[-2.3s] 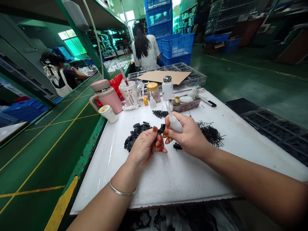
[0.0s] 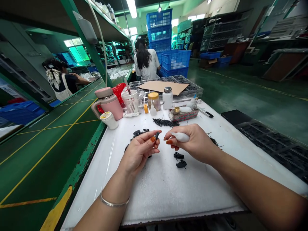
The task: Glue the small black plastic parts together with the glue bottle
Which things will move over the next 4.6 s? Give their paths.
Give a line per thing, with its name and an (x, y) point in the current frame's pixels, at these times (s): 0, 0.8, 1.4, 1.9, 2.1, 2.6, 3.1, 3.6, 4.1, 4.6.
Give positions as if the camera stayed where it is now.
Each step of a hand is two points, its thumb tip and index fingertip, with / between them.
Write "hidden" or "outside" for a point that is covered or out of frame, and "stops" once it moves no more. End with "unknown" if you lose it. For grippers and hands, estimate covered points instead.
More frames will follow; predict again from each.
white glue bottle: (181, 137) (176, 138) (175, 141) (171, 144) (173, 143) (175, 136) (173, 141) (178, 141) (177, 144) (173, 147)
black plastic body part: (156, 136) (162, 143) (163, 140) (163, 138) (162, 137) (161, 138) (160, 139) (157, 137) (159, 138) (160, 140)
left hand: (158, 138)/(161, 132) (162, 140)/(165, 142) (163, 142)/(162, 141) (164, 144)/(161, 138) (164, 143)/(161, 139) (163, 142)/(160, 137) (163, 142)/(160, 138) (162, 140)/(158, 136) (164, 141)/(159, 138) (161, 144)/(159, 138)
right hand: (167, 140)/(166, 141) (170, 141)/(170, 145) (173, 144)/(172, 143) (171, 146)/(170, 142) (173, 145)/(172, 143) (170, 142)/(171, 142) (171, 143)/(170, 145) (173, 142)/(174, 144) (174, 145)/(172, 144) (172, 147)/(169, 147)

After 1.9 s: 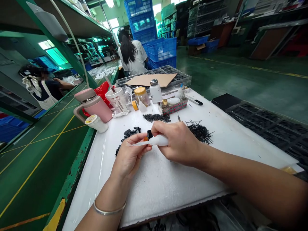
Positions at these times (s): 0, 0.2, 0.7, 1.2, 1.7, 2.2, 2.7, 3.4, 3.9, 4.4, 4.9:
white glue bottle: (158, 141) (159, 139) (161, 131) (159, 137) (163, 136) (162, 140) (160, 144) (164, 129) (178, 115) (174, 121) (168, 141)
black plastic body part: (150, 135) (149, 134) (148, 135) (147, 137) (142, 135) (144, 136) (146, 138) (119, 129) (116, 131) (125, 133) (134, 132)
slim metal hand tool: (179, 118) (179, 118) (179, 118) (179, 118) (179, 118) (179, 118) (179, 118) (179, 118) (168, 121) (157, 124) (152, 138)
left hand: (152, 141)/(149, 135) (151, 140)/(149, 136) (150, 139)/(148, 134) (150, 139)/(147, 135) (148, 138)/(144, 134) (149, 138)/(145, 136) (149, 141)/(145, 136) (126, 134)/(120, 129) (123, 136)/(120, 130) (128, 137)/(127, 131) (137, 136)/(135, 133)
right hand: (158, 142)/(156, 139) (160, 141)/(158, 139) (157, 138)/(157, 138) (158, 140)/(156, 141) (158, 139)/(159, 140) (160, 141)/(156, 141) (159, 144)/(155, 144) (166, 133)/(163, 135) (176, 123)/(182, 120) (160, 125)/(163, 128) (161, 141)/(154, 142)

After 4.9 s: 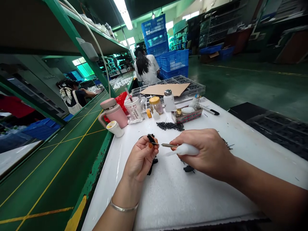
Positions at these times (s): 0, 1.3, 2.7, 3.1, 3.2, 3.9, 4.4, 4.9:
white glue bottle: (186, 150) (179, 142) hidden hidden hidden (178, 143) (172, 147) (182, 140)
black plastic body part: (151, 139) (154, 141) (159, 143) (159, 148) (159, 146) (163, 143) (160, 139) (138, 134)
left hand: (155, 143)/(152, 140) (156, 143)/(154, 140) (157, 149)/(159, 142) (157, 154)/(159, 146) (157, 154)/(159, 146) (164, 147)/(161, 144) (161, 144)/(157, 141) (143, 137)/(138, 136)
right hand: (179, 150)/(172, 150) (169, 145)/(171, 148) unknown

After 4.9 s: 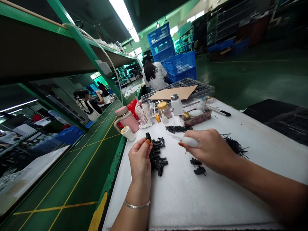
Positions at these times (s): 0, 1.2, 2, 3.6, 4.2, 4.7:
white glue bottle: (190, 142) (187, 139) (186, 147) (195, 125) (189, 129) (199, 123)
black plastic body part: (148, 137) (153, 140) (168, 144) (170, 144) (168, 143) (167, 142)
thin black plastic pin: (186, 152) (181, 145) (174, 147) hidden hidden hidden
left hand: (153, 140)/(149, 139) (156, 144)/(154, 140) (172, 148)/(167, 144) (170, 147)/(167, 146) unknown
right hand: (181, 142)/(188, 148) (187, 143)/(186, 146) (181, 148)/(176, 148) (185, 128)/(182, 123) (188, 133)/(183, 127) (192, 129)/(195, 122)

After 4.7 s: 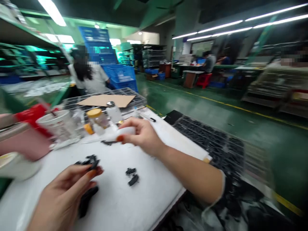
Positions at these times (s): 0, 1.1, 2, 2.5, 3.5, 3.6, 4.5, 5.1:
white glue bottle: (124, 133) (118, 142) (122, 132) (113, 165) (130, 129) (131, 128) (123, 143) (119, 153)
black plastic body part: (93, 163) (101, 171) (96, 170) (102, 175) (120, 141) (120, 140) (108, 161) (105, 170)
tiny black plastic piece: hidden hidden hidden hidden hidden hidden (99, 157) (101, 165)
left hand: (96, 170)/(91, 166) (101, 173)/(100, 173) (95, 173)/(95, 171) (98, 176)/(98, 175) (87, 149)/(89, 147) (102, 148)/(106, 148) (97, 158)/(93, 159) (98, 166)/(100, 163)
right hand: (115, 141)/(121, 132) (112, 146)/(114, 143) (115, 137)/(122, 128) (98, 170)/(103, 176) (117, 137)/(126, 139) (117, 137)/(126, 138) (106, 161)/(118, 162) (102, 172)/(114, 170)

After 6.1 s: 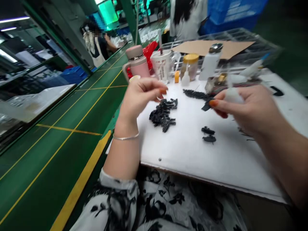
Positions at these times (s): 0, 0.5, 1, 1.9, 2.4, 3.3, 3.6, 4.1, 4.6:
white glue bottle: (233, 96) (230, 94) (232, 93) (228, 99) (234, 97) (225, 105) (223, 105) (221, 106) (228, 107)
black plastic body part: (207, 105) (205, 104) (207, 102) (203, 108) (208, 103) (201, 108) (200, 108) (200, 108) (201, 114)
tiny black plastic piece: (160, 159) hidden hidden hidden (198, 96) (198, 101) (199, 101) (200, 102) (199, 108)
left hand: (162, 87)/(163, 87) (157, 158)/(163, 160) (159, 162)/(162, 163) (176, 114)/(173, 117) (200, 97)/(197, 95) (199, 98)/(196, 100) (200, 98)/(196, 101) (200, 99)/(198, 102) (202, 106)/(195, 109)
right hand: (207, 102)/(214, 108) (207, 101)/(214, 106) (208, 100)/(215, 106) (205, 107)/(209, 113) (211, 100)/(214, 110) (205, 107)/(212, 115) (204, 107)/(211, 116) (204, 107)/(212, 115) (203, 114)/(210, 120)

